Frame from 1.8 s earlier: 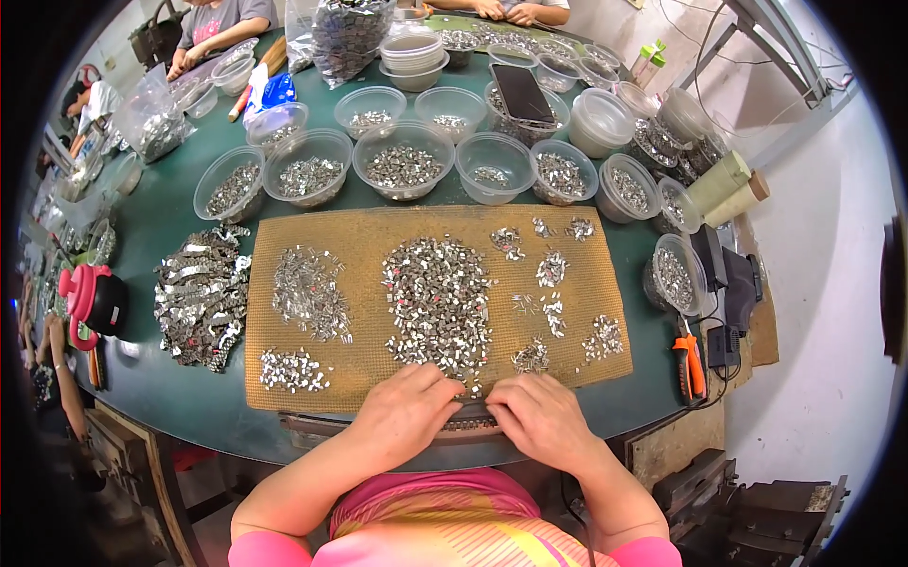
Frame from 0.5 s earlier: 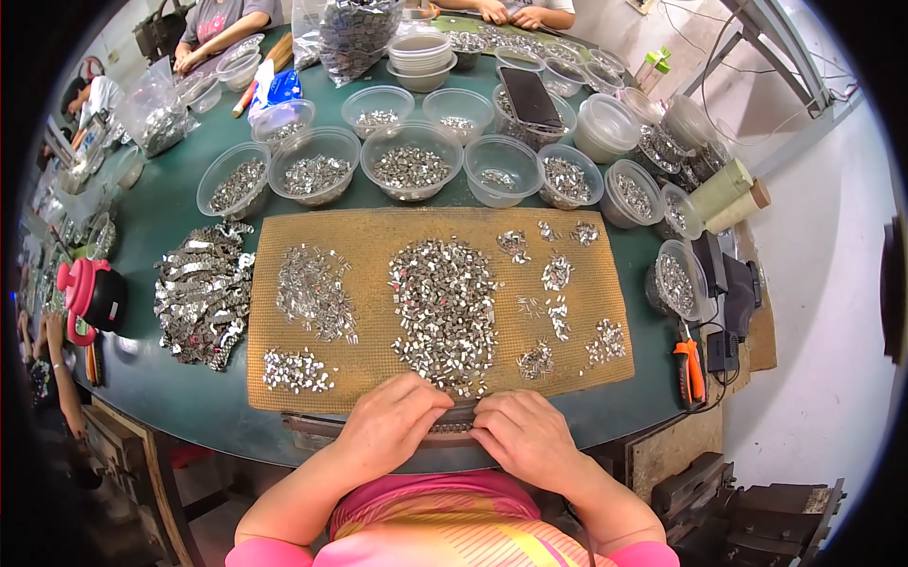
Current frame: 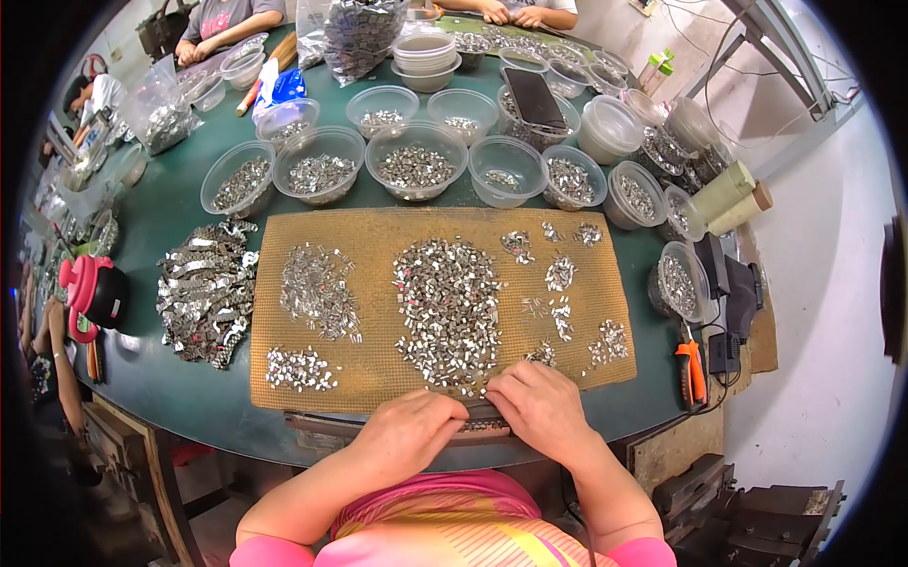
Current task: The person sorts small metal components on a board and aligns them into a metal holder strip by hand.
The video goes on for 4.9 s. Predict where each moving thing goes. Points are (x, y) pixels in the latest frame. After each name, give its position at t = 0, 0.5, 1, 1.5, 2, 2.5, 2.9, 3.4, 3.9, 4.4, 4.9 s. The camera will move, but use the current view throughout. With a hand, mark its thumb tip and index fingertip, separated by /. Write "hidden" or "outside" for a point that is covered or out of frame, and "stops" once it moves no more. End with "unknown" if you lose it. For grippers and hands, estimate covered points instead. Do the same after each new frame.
metal holder strip with hinged lever: (472, 425) (469, 428) (469, 428) (464, 427) (477, 425) (471, 426) (451, 429) (471, 424) (465, 425) (471, 426) (453, 429)
left hand: (457, 424)/(456, 415) (452, 410)/(454, 397) (453, 397)/(450, 391) (436, 418)/(427, 411) (461, 432)/(459, 424) (446, 400)/(447, 387) (451, 396)/(449, 389) (456, 396)/(447, 389) (423, 412)/(423, 404) (432, 435)/(437, 426) (431, 434)/(434, 425)
right hand: (492, 395)/(495, 386) (496, 397)/(496, 388) (490, 406)/(493, 396) (484, 419)/(482, 410) (493, 377)/(494, 371) (499, 390)/(506, 387) (465, 429)/(464, 419) (512, 389)/(515, 380) (501, 392)/(508, 386) (505, 387)/(510, 382) (466, 432)/(463, 423)

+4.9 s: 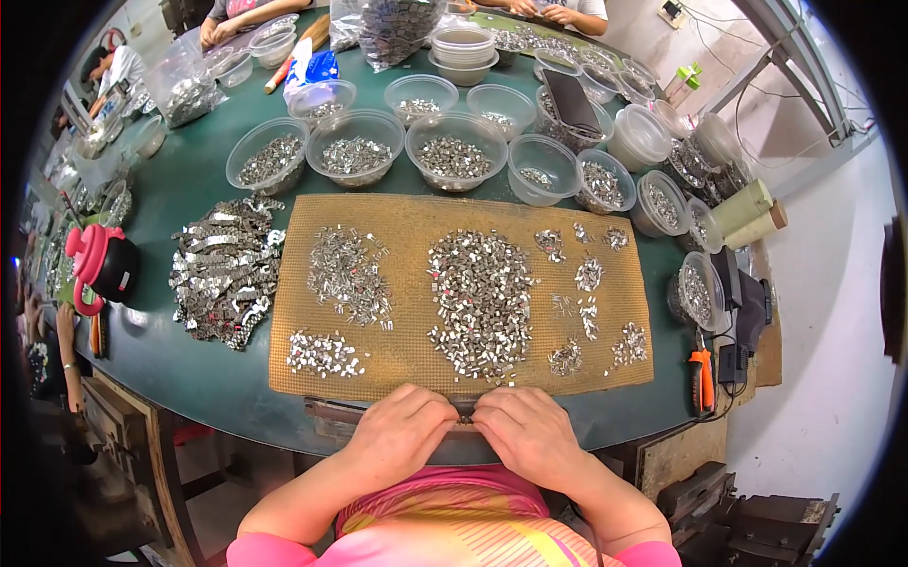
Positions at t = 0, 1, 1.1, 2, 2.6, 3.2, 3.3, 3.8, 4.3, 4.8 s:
metal holder strip with hinged lever: (468, 422) (473, 423) (467, 423) (483, 422) (484, 422) (462, 424) (461, 425) (488, 422) (485, 421) (477, 421)
left hand: (446, 426)/(450, 417) (446, 421)/(452, 411) (447, 421)/(453, 410) (447, 422)/(451, 410) (447, 419)/(448, 406) (448, 423)/(455, 409) (449, 421)/(455, 409) (447, 423)/(449, 414) (446, 416)/(451, 407) (333, 419)/(318, 394)
right hand: (481, 427)/(479, 417) (495, 411)/(500, 404) (488, 417)/(493, 410) (501, 392)/(507, 384) (521, 392)/(525, 387) (469, 426)/(468, 414) (473, 426)/(471, 413) (535, 421)/(538, 412) (535, 420)/(538, 410) (547, 416)/(550, 405)

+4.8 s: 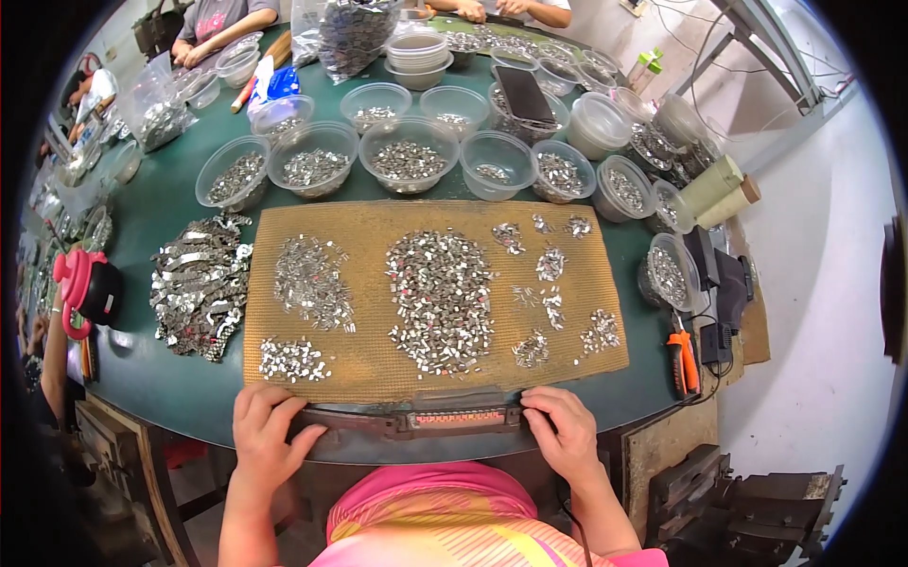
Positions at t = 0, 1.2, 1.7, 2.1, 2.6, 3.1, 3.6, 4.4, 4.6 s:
metal holder strip with hinged lever: (454, 420) (465, 420) (451, 442) (457, 429) (470, 430) (470, 430) (470, 430) hidden hidden
left hand: (317, 427)/(299, 403) (415, 436)/(413, 401) (401, 452)/(394, 429) (416, 444)/(403, 419) (365, 373)/(355, 357) (391, 330)/(385, 323) (423, 351)/(414, 342) (525, 392)/(519, 382) (538, 405)/(530, 397)
right hand: (529, 411)/(530, 399) (513, 435)/(517, 422) (502, 461)/(492, 416) (528, 298)/(527, 285) (530, 262)/(540, 260) (561, 262)/(561, 260) (586, 352)/(583, 342) (536, 372)/(531, 364) (549, 384)/(545, 380)

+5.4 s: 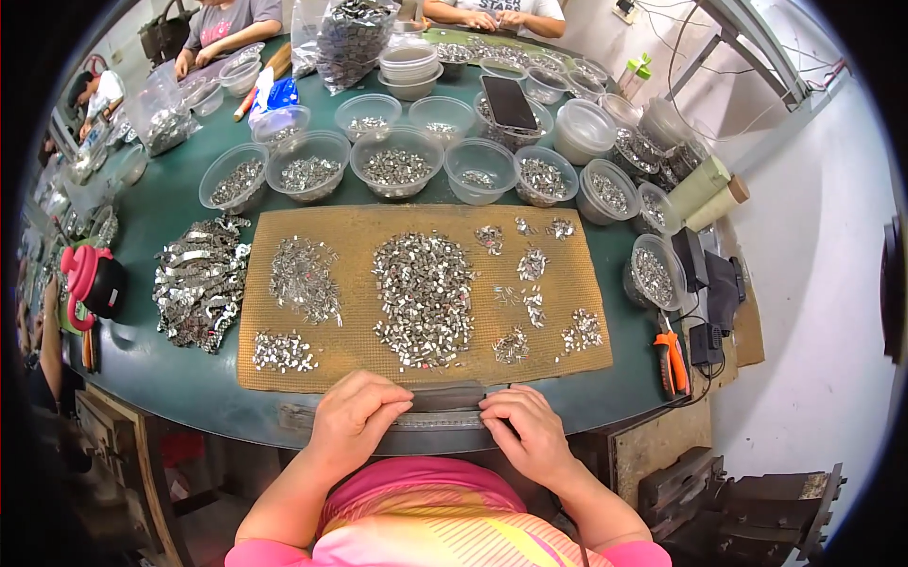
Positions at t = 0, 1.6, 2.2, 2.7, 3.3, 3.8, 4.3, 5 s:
metal holder strip with hinged lever: (437, 421) (445, 427) (446, 428) (446, 428) (422, 422) stops
left hand: (406, 405)/(404, 395) (392, 429)/(397, 422) (385, 415)/(383, 402) (342, 325)/(343, 316) (321, 336)/(319, 327) (331, 369)/(327, 364) (365, 391)/(362, 380) (381, 402)/(380, 391)
right hand: (486, 421)/(488, 413) (500, 415)/(495, 402) (542, 377)/(549, 377) (539, 377)/(541, 372) (479, 427)/(477, 415) (471, 428)/(473, 420) (528, 371)/(525, 358) (488, 416)/(491, 407)

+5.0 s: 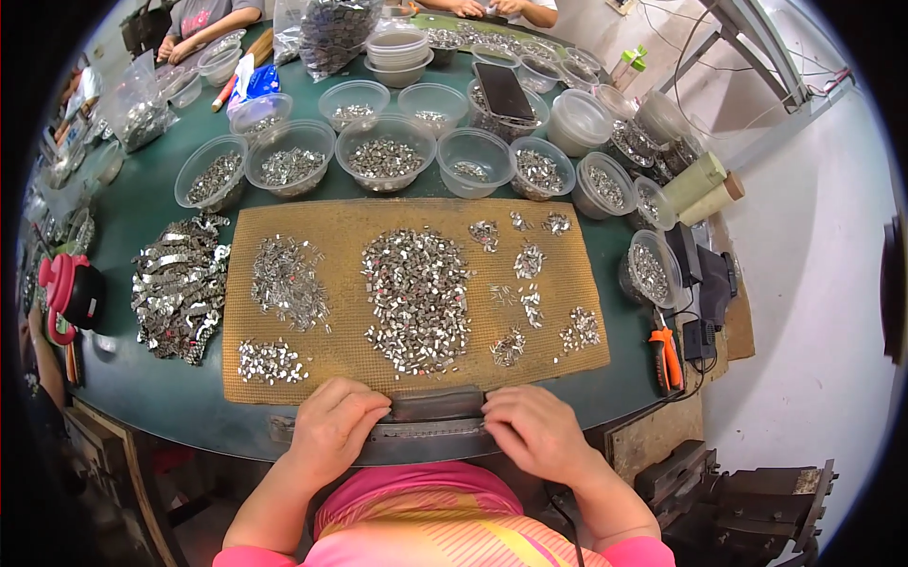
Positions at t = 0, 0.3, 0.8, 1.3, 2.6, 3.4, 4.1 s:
left hand: (382, 412)/(381, 401) (385, 419)/(384, 411) (397, 431)/(396, 423) (412, 439)/(412, 431) (329, 339)/(327, 330) (340, 392)/(336, 384) (392, 421)/(392, 410)
right hand: (492, 419)/(496, 411) (476, 435)/(479, 426) (484, 434)/(480, 429) (483, 438)/(480, 426) (524, 376)/(528, 370) (470, 435)/(470, 428) (473, 441)/(470, 427)

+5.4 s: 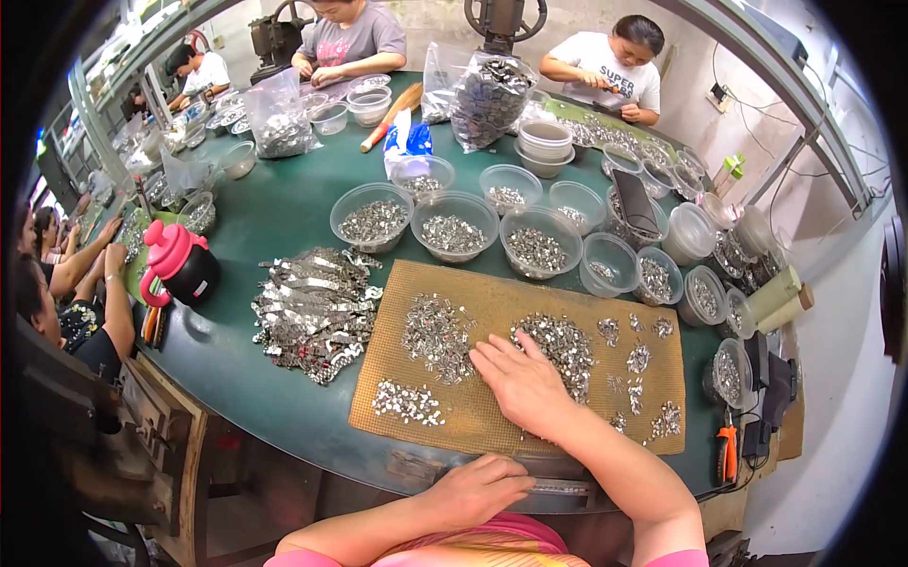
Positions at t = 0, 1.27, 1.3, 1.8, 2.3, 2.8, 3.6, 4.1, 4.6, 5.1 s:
metal holder strip with hinged lever: (553, 488) (534, 484) (534, 484) (534, 484) (534, 484) (528, 485) (543, 483) (556, 489) (539, 486) (539, 486)
left hand: (521, 496)/(530, 478) (487, 398)/(481, 391) (486, 396)/(481, 390) (479, 412)/(471, 404) (490, 440)/(491, 431) (497, 463)/(501, 449) (524, 490)/(529, 482) (527, 498)/(537, 488) (463, 429)/(464, 414) (444, 388)/(440, 384)
right hand: (497, 379)/(475, 351) (498, 393)/(500, 385) (498, 392)/(499, 384) (524, 404)/(526, 401) (579, 474)/(581, 468) (559, 492)/(561, 486) (558, 498)/(558, 485) (524, 429)/(518, 417) (466, 377)/(476, 373) (534, 416)/(538, 412)

